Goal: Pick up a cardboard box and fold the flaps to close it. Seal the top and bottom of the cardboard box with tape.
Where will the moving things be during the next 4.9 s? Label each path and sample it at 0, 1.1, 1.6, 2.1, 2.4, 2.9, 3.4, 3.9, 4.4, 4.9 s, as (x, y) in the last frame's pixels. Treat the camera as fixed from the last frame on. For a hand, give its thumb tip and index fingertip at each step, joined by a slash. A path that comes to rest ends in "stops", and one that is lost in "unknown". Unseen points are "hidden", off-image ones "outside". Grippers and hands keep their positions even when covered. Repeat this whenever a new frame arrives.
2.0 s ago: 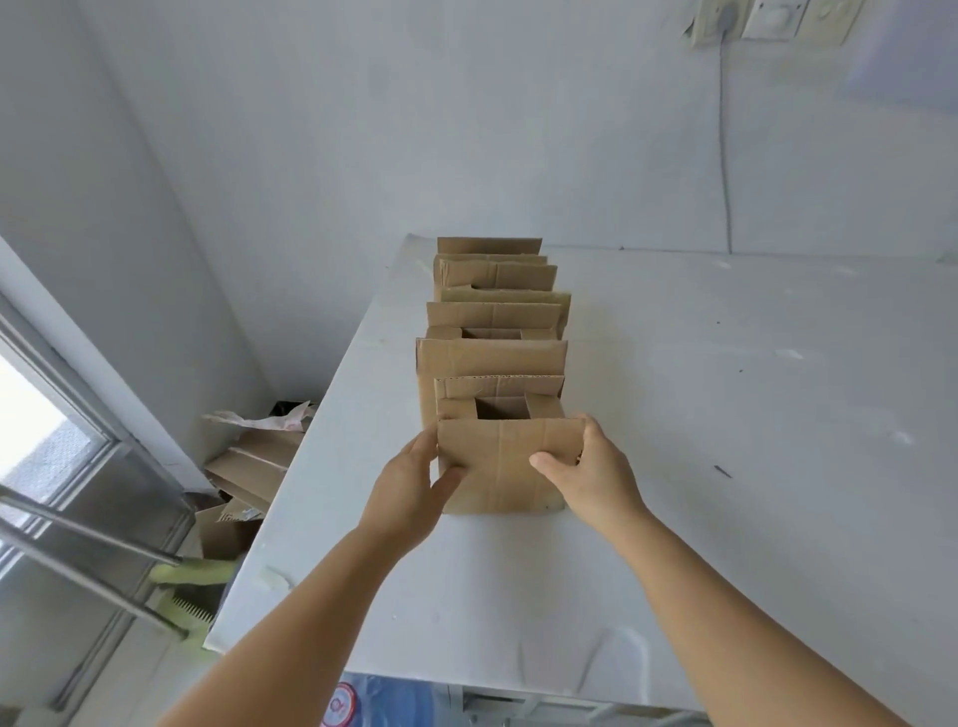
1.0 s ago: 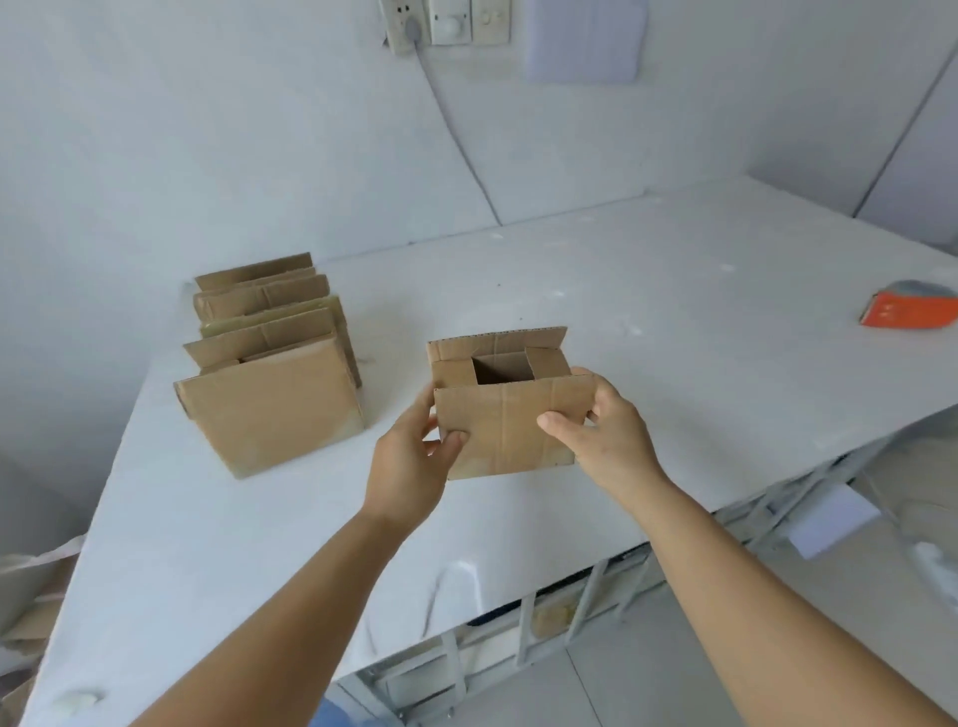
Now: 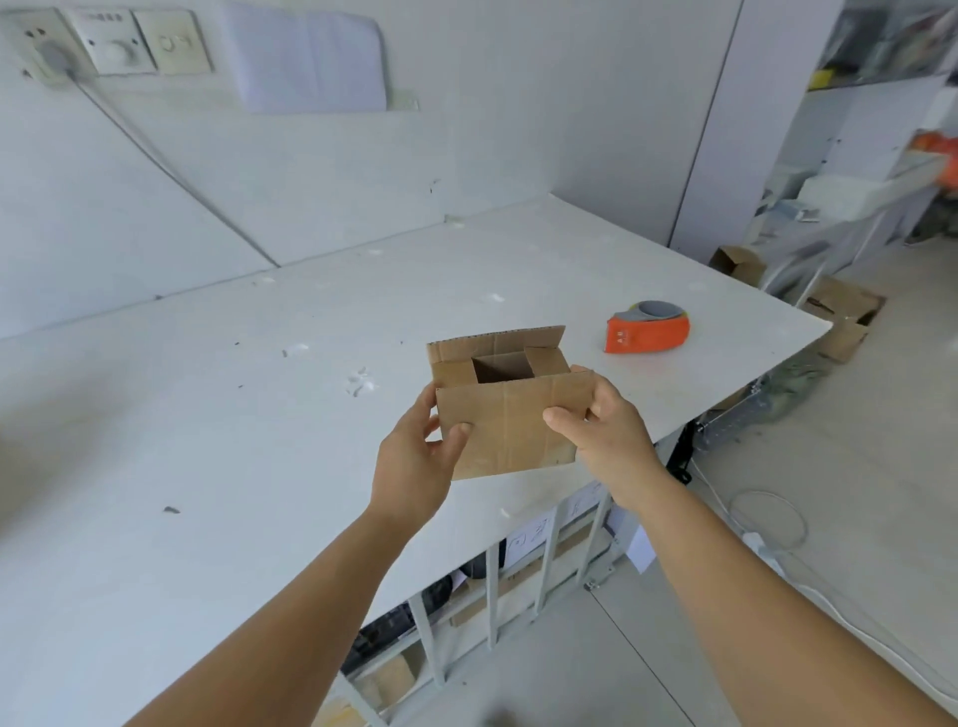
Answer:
small brown cardboard box: (506, 406) (565, 327) (565, 330) (567, 335) stops
orange tape dispenser with tape roll: (648, 328) (648, 328) (648, 328) (641, 329) (633, 336) (622, 281) (582, 272) (567, 292) (563, 297) (562, 298)
left hand: (462, 421)/(449, 379) (540, 324)/(529, 322) (537, 332)/(516, 295) (537, 334)/(537, 321) (536, 332)/(534, 319) (535, 331)/(532, 316) (534, 335)/(528, 318) (539, 334)/(529, 307) (529, 303)/(535, 306) (522, 320)/(525, 314)
right hand: (546, 411)/(553, 372) (588, 311)/(581, 302) (582, 317)/(569, 288) (621, 334)/(621, 299) (639, 337)/(631, 313) (645, 264)/(636, 250) (590, 238)/(580, 246) (545, 262)/(552, 277) (537, 268)/(547, 279) (539, 260)/(568, 275)

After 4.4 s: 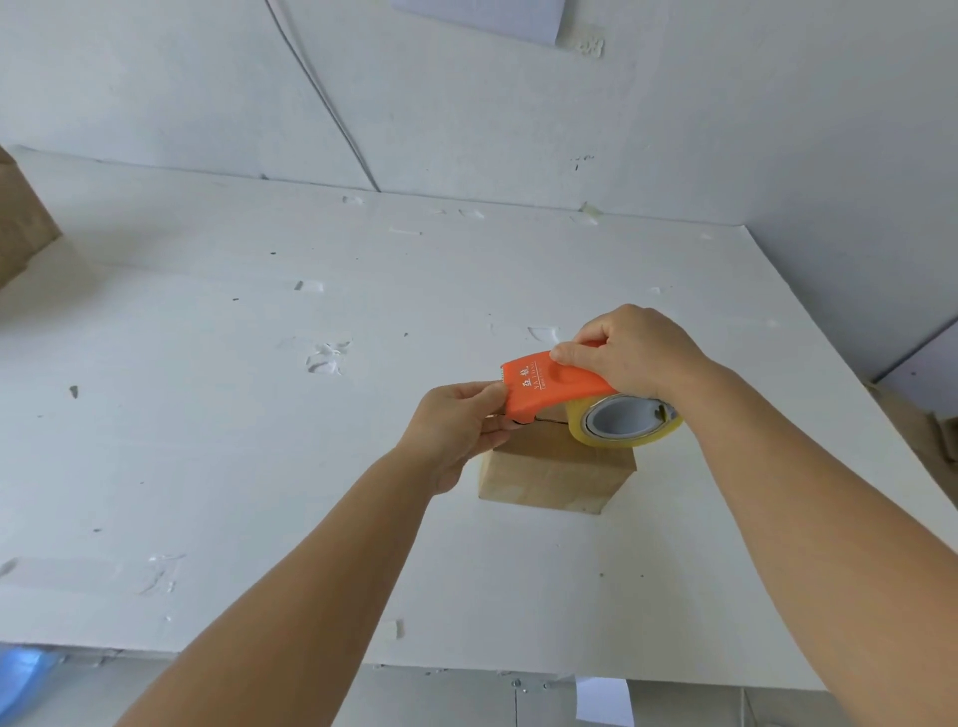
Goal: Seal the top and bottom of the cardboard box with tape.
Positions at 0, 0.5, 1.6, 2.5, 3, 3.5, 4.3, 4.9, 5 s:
orange tape dispenser with tape roll: (590, 394) (588, 396) (587, 387) (566, 380) (559, 370) (553, 368) (561, 380) (573, 377) (575, 376)
left hand: (507, 385)/(520, 392) (487, 401)/(507, 393) (506, 372)/(508, 384) (491, 388)/(499, 399) (477, 394)/(493, 394) (530, 442)/(512, 372) (520, 436)/(503, 382) (498, 388)/(514, 393) (506, 392)/(515, 390)
right hand: (548, 344)/(566, 362) (555, 334)/(599, 372) (563, 321)/(607, 364) (529, 318)/(578, 346) (520, 309)/(573, 331) (507, 315)/(565, 327) (529, 324)/(575, 359) (544, 317)/(581, 353) (547, 315)/(580, 351)

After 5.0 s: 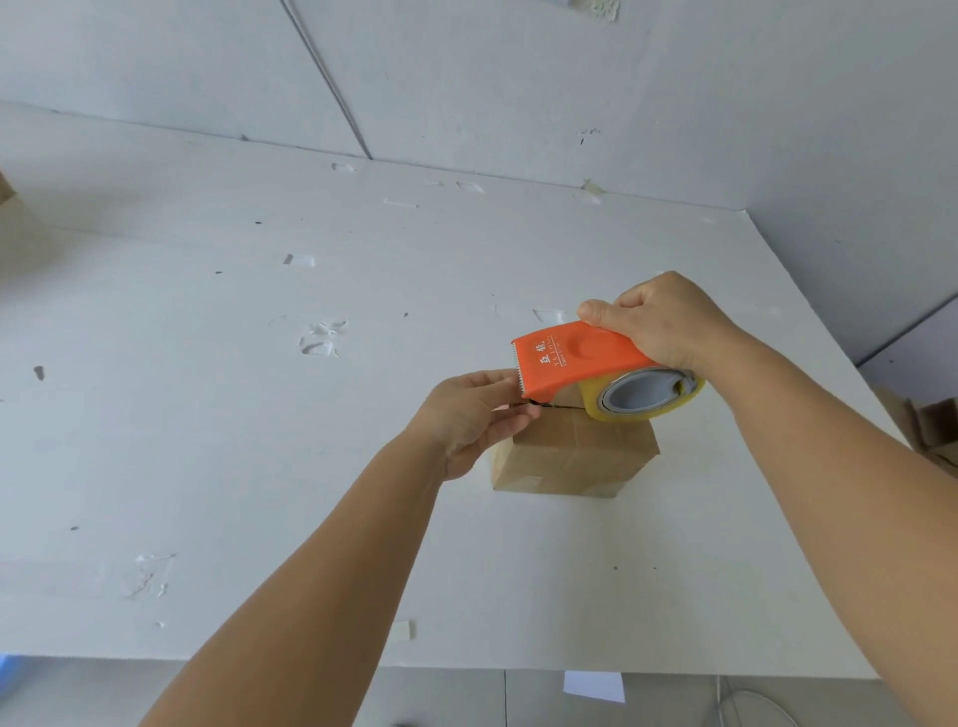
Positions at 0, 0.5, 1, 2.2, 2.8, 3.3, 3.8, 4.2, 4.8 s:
small brown cardboard box: (572, 442) (572, 442) (572, 442) (572, 442) (572, 442) (586, 445) (590, 442) stops
orange tape dispenser with tape roll: (606, 369) (613, 369) (599, 373) (600, 362) (603, 372) (584, 369) (593, 371) (678, 359) (708, 321)
left hand: (527, 383)/(534, 380) (539, 397)/(554, 390) (515, 403)/(509, 395) (491, 363)/(497, 371) (483, 397)/(503, 408) (510, 421)/(491, 421) (568, 457)/(560, 388) (566, 453)/(541, 373) (594, 315)/(575, 291)
right hand: (573, 301)/(605, 340) (590, 297)/(614, 339) (561, 310)/(598, 344) (602, 315)/(602, 332) (584, 326)/(593, 336) (564, 327)/(575, 334) (566, 338)/(595, 350) (657, 327)/(668, 339) (730, 293)/(709, 308)

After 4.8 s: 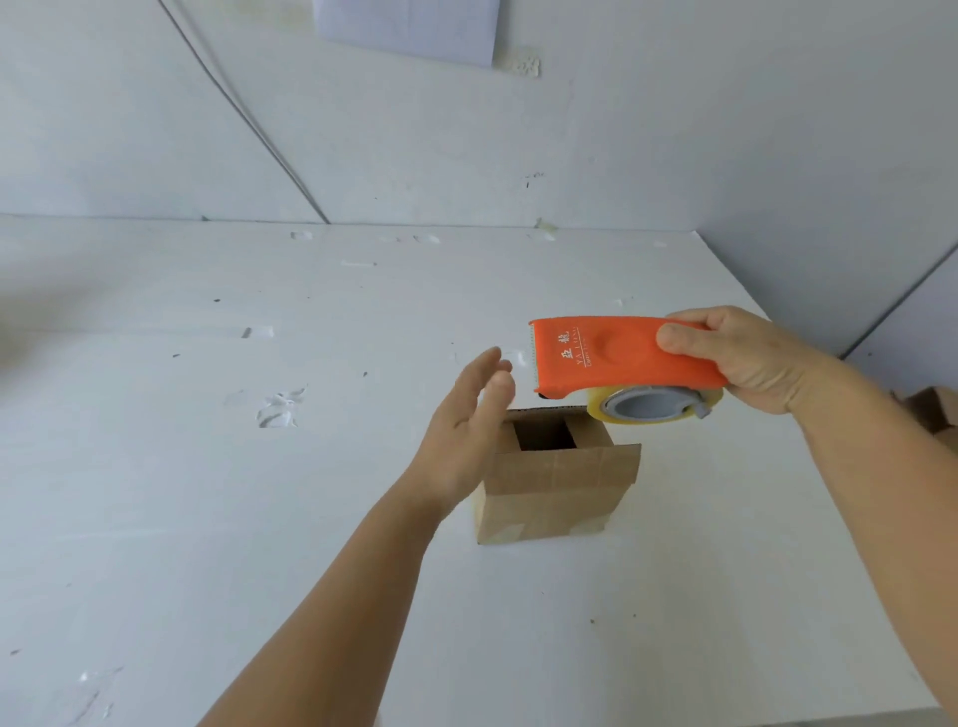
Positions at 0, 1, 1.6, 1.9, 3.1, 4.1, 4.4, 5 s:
small brown cardboard box: (551, 477) (551, 477) (551, 477) (551, 477) (548, 485) (539, 494) (543, 493) (548, 490)
orange tape dispenser with tape roll: (629, 364) (635, 392) (640, 391) (635, 418) (543, 416) (535, 424) (533, 424) (541, 426)
left hand: (515, 372)/(503, 346) (596, 431)/(583, 350) (591, 410)/(607, 407) (501, 382)/(509, 387) (502, 468)/(438, 390) (458, 446)/(455, 439) (473, 463)/(453, 457) (535, 510)/(514, 434)
right hand: (639, 339)/(633, 349) (651, 446)/(665, 417) (643, 445)/(646, 405) (635, 401)/(634, 406) (491, 386)/(552, 386) (480, 405)/(541, 391) (482, 405)/(538, 389) (484, 408)/(543, 396)

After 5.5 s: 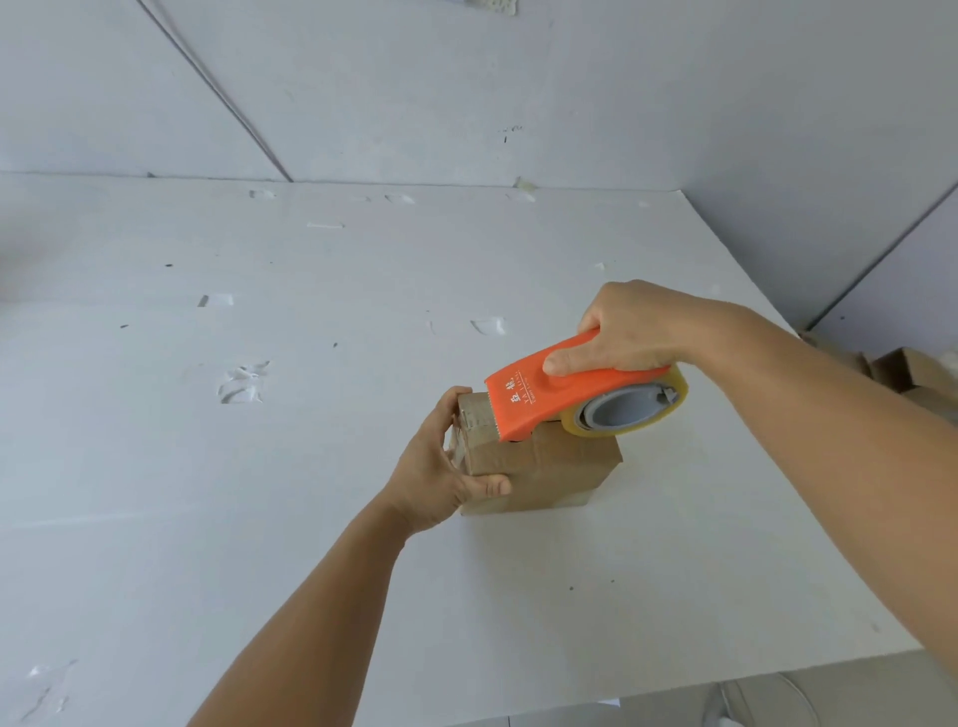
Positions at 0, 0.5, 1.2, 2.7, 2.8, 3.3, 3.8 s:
small brown cardboard box: (536, 453) (542, 446) (582, 436) (537, 443) (536, 445) (536, 443) (541, 483)
orange tape dispenser with tape roll: (587, 387) (693, 389) (703, 400) (700, 424) (665, 419) (700, 443) (688, 423)
left hand: (506, 490)/(486, 414) (511, 489)/(487, 407) (549, 467)/(519, 345) (598, 470)/(612, 408) (598, 469)/(609, 409) (593, 469)/(603, 437) (590, 424)/(540, 408)
right hand: (539, 363)/(606, 366) (652, 360)/(691, 378) (657, 376)/(699, 387) (645, 414)/(698, 395) (633, 401)/(664, 386) (669, 427)/(718, 427) (662, 394)/(724, 419)

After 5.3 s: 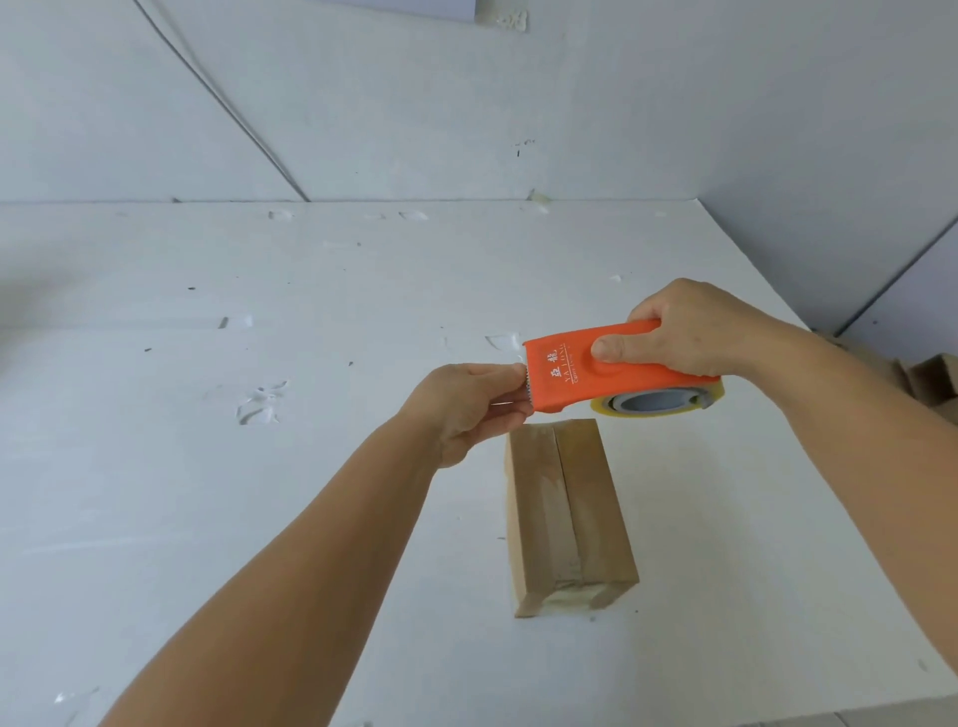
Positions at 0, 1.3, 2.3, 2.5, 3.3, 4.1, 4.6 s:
orange tape dispenser with tape roll: (624, 369) (689, 401) (683, 409) (679, 417) (672, 427) (723, 431) (703, 433)
left hand: (527, 369)/(536, 381) (480, 406)/(491, 425) (476, 422)/(489, 447) (477, 428)/(489, 450) (561, 427)/(555, 390) (584, 459)/(563, 408) (588, 458)/(582, 408)
right hand: (584, 340)/(628, 358) (646, 375)/(688, 394) (646, 387)/(678, 405) (645, 391)/(674, 413) (635, 399)/(661, 419) (680, 413)/(725, 428) (645, 421)/(667, 413)

